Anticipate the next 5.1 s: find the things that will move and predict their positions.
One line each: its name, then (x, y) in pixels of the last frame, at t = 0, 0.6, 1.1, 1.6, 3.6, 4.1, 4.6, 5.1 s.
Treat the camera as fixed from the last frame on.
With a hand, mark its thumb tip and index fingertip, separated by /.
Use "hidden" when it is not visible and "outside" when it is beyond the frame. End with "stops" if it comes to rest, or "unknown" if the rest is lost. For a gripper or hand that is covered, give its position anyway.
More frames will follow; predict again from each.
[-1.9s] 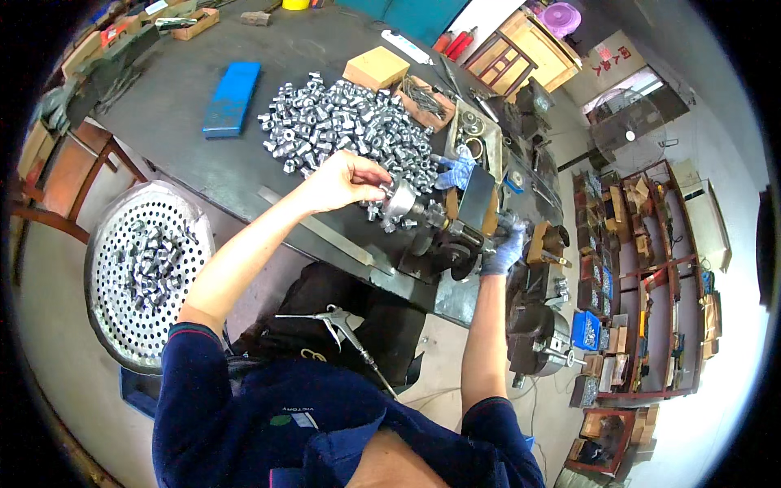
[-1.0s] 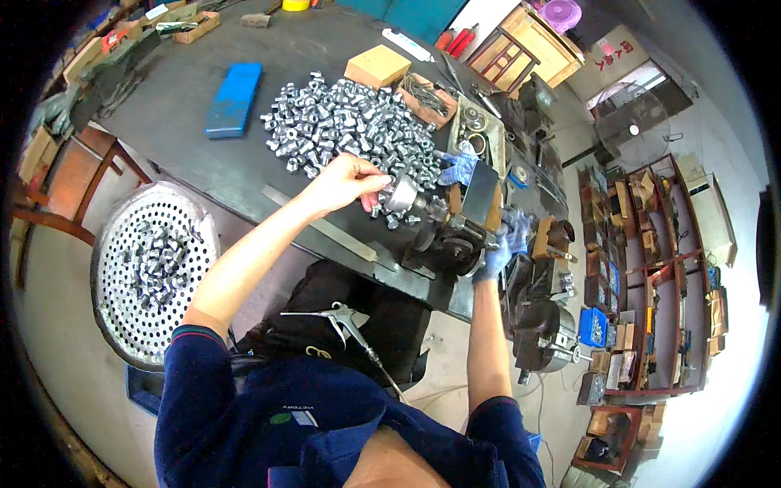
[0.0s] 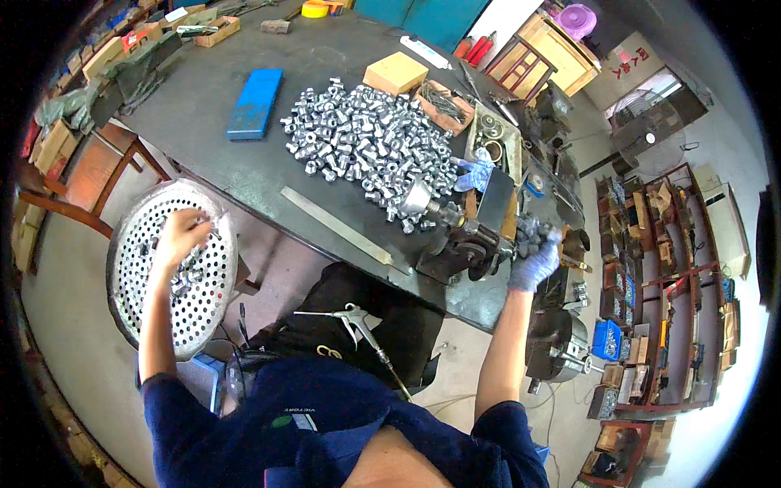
small silver metal fitting: hidden hidden (370, 184) (357, 189) (406, 191) (406, 189) (412, 188) (402, 190)
hand crank of bench tapping machine: (525, 246) (499, 281) (495, 284) (496, 285) (532, 254) (501, 261) (520, 245) (502, 292)
left hand: (209, 227)/(207, 224) (369, 186)/(357, 178) (368, 194)/(370, 183) (356, 192)/(352, 186) (398, 194)/(406, 185) (404, 194)/(411, 187) (409, 185)/(410, 191) (401, 180)/(401, 186)
right hand: (552, 231)/(544, 225) (520, 270)/(507, 271) (519, 273)/(506, 273) (519, 272)/(505, 273) (565, 240)/(547, 241) (518, 245)/(509, 236) (530, 225)/(526, 221) (533, 278)/(519, 278)

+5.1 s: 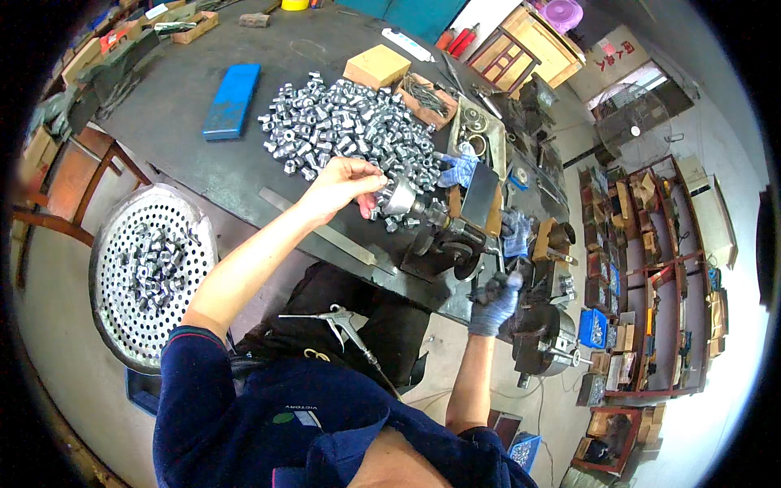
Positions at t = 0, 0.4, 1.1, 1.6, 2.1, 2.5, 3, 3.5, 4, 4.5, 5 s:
small silver metal fitting: (383, 189) (289, 202) hidden hidden hidden hidden hidden hidden hidden hidden hidden
small silver metal fitting: hidden hidden hidden (295, 166) (383, 186) (387, 187) (386, 189) (383, 188) (383, 187) (322, 191) (156, 244)
hand crank of bench tapping machine: (487, 288) (508, 235) (482, 264) (481, 276) (480, 277) (480, 282) (514, 240) (483, 256) (511, 272) (508, 238) (480, 282)
left hand: (381, 179)/(381, 185) (286, 194)/(286, 193) (295, 166)/(281, 162) (285, 182)/(285, 177) (377, 190)/(385, 178) (380, 196)/(388, 182) (380, 193)/(387, 185) (383, 187)/(387, 184) (385, 177)/(386, 181) (316, 180)/(317, 177) (162, 241)/(156, 231)
right hand: (518, 274)/(504, 274) (535, 222)/(525, 220) (499, 254)/(491, 249) (502, 263)/(494, 255) (501, 268)/(492, 257) (508, 270)/(494, 269) (545, 221)/(529, 220) (494, 234)/(484, 230) (546, 263)/(527, 260) (527, 221)/(519, 218) (506, 267)/(491, 268)

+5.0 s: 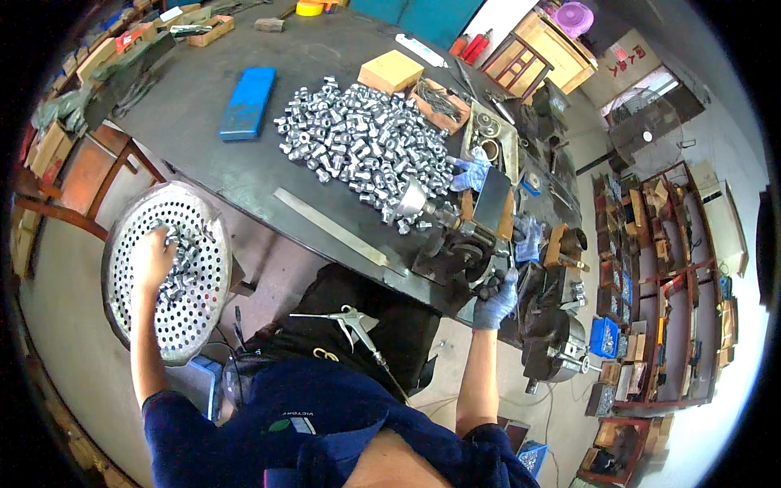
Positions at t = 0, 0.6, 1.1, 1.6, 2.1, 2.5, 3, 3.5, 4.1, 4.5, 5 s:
small silver metal fitting: hidden (323, 173) (393, 188) (396, 189) (393, 190) (396, 191) (394, 191) (395, 192) (394, 190) (385, 187) (216, 220)
hand crank of bench tapping machine: (489, 285) (490, 280) (488, 279) (500, 292) (497, 289) (493, 286) (527, 256) (494, 266) (513, 239) (501, 296) (489, 280)
left hand: (175, 239)/(170, 229) (323, 184)/(322, 173) (391, 185)/(397, 185) (394, 192)/(400, 191) (391, 191)/(396, 190) (392, 190)/(395, 193) (387, 203)/(397, 185) (390, 202)/(400, 185) (395, 179)/(385, 199) (385, 177)/(377, 197) (212, 216)/(212, 223)
right hand: (515, 270)/(501, 271) (513, 265)/(500, 266) (514, 267)/(499, 268) (527, 278)/(509, 280) (527, 275)/(508, 278) (521, 273)/(505, 276) (558, 239)/(540, 237) (510, 251)/(500, 242) (533, 220)/(524, 221) (528, 283)/(513, 284) (510, 266)/(500, 258)

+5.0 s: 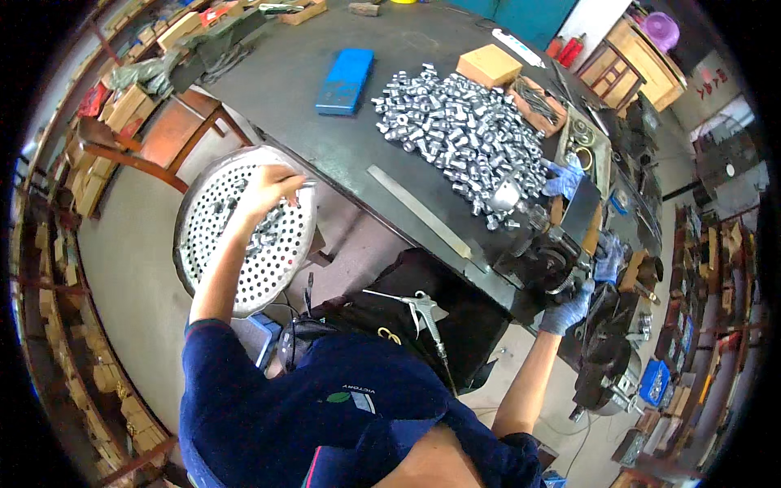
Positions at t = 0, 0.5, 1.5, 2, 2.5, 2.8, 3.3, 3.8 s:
small silver metal fitting: hidden hidden hidden hidden hidden hidden (456, 182) (489, 181)
left hand: (302, 180)/(301, 187) (324, 160)/(324, 150) (565, 230)/(575, 214) (508, 177)/(515, 165) (456, 195)/(462, 184) (454, 197)/(457, 187) (451, 195)/(454, 186) (482, 171)/(491, 172)
right hand: (588, 283)/(579, 272) (586, 283)/(574, 280) (580, 290)/(564, 286) (580, 294)/(566, 289) (582, 290)/(570, 287) stops

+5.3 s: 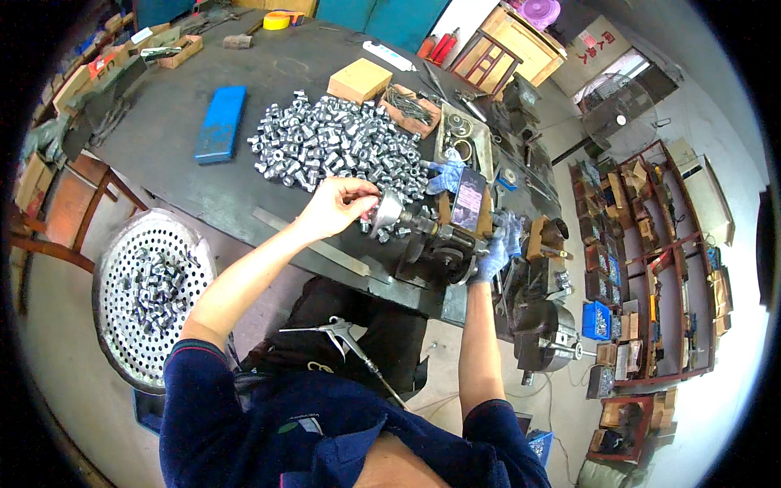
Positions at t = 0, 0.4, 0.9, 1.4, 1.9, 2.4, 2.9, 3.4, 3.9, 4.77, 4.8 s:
small silver metal fitting: (375, 203) (367, 203) (368, 202) (356, 199) (163, 272) hidden hidden hidden hidden hidden hidden
small silver metal fitting: hidden hidden hidden hidden (298, 222) (297, 213) (367, 200) (368, 201) (371, 202) (363, 201) (365, 201)
hand crank of bench tapping machine: (486, 249) (470, 271) (505, 255) (488, 241) (476, 291) (469, 277) (471, 279) (494, 281) (481, 249) (479, 286) (472, 284)
left hand: (373, 202)/(378, 198) (371, 199)/(374, 198) (369, 196)/(372, 200) (347, 192)/(350, 196) (170, 264)/(162, 257) (299, 224)/(294, 215) (363, 197)/(368, 193) (364, 203)/(370, 198) (367, 206)/(371, 200) (358, 196)/(364, 199) (359, 195)/(365, 199)
right hand: (501, 229)/(495, 227) (489, 253)/(476, 248) (539, 240)/(521, 239) (496, 223)/(493, 223) (502, 275)/(488, 278) (491, 260)/(480, 260) (495, 266)/(480, 263) (528, 262)/(510, 265) (496, 228)/(490, 226) (509, 269)/(493, 268) (503, 266)/(489, 265)

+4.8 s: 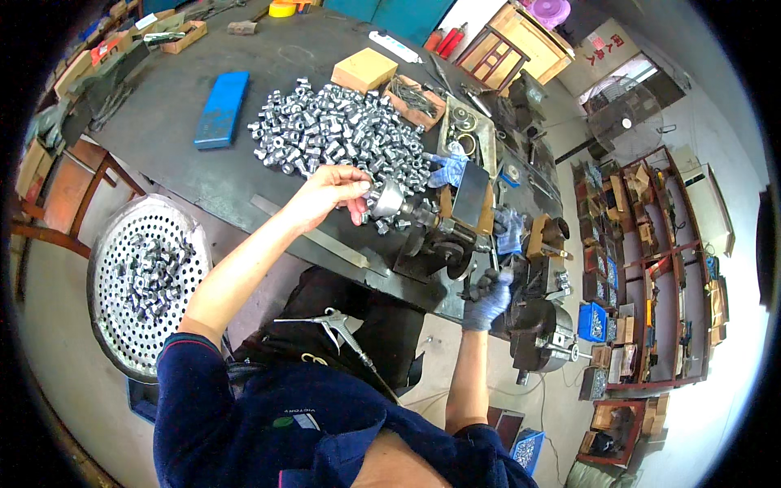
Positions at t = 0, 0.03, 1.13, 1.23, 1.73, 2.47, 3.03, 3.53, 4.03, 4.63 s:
small silver metal fitting: hidden hidden (342, 193) (345, 196) (348, 183) (371, 193) (372, 188) (374, 191) stops
hand crank of bench tapping machine: (481, 284) (475, 281) (472, 266) (472, 272) (471, 277) (473, 278) (482, 285) (506, 269) (500, 277) (488, 246)
left hand: (365, 184)/(371, 188) (366, 184)/(372, 188) (339, 201)/(342, 193) (340, 204)/(344, 196) (352, 194)/(356, 185) (370, 186)/(374, 193) (368, 190)/(378, 183) (368, 192)/(378, 189) (369, 192)/(378, 188) (370, 202)/(382, 184)
right hand: (513, 269)/(497, 267) (507, 265)/(492, 263) (491, 251)/(482, 246) (491, 258)/(482, 253) (497, 263)/(485, 259) (499, 262)/(484, 263) (511, 271)/(492, 273) (540, 257)/(518, 259) (534, 260)/(515, 262) (504, 227)/(496, 223)

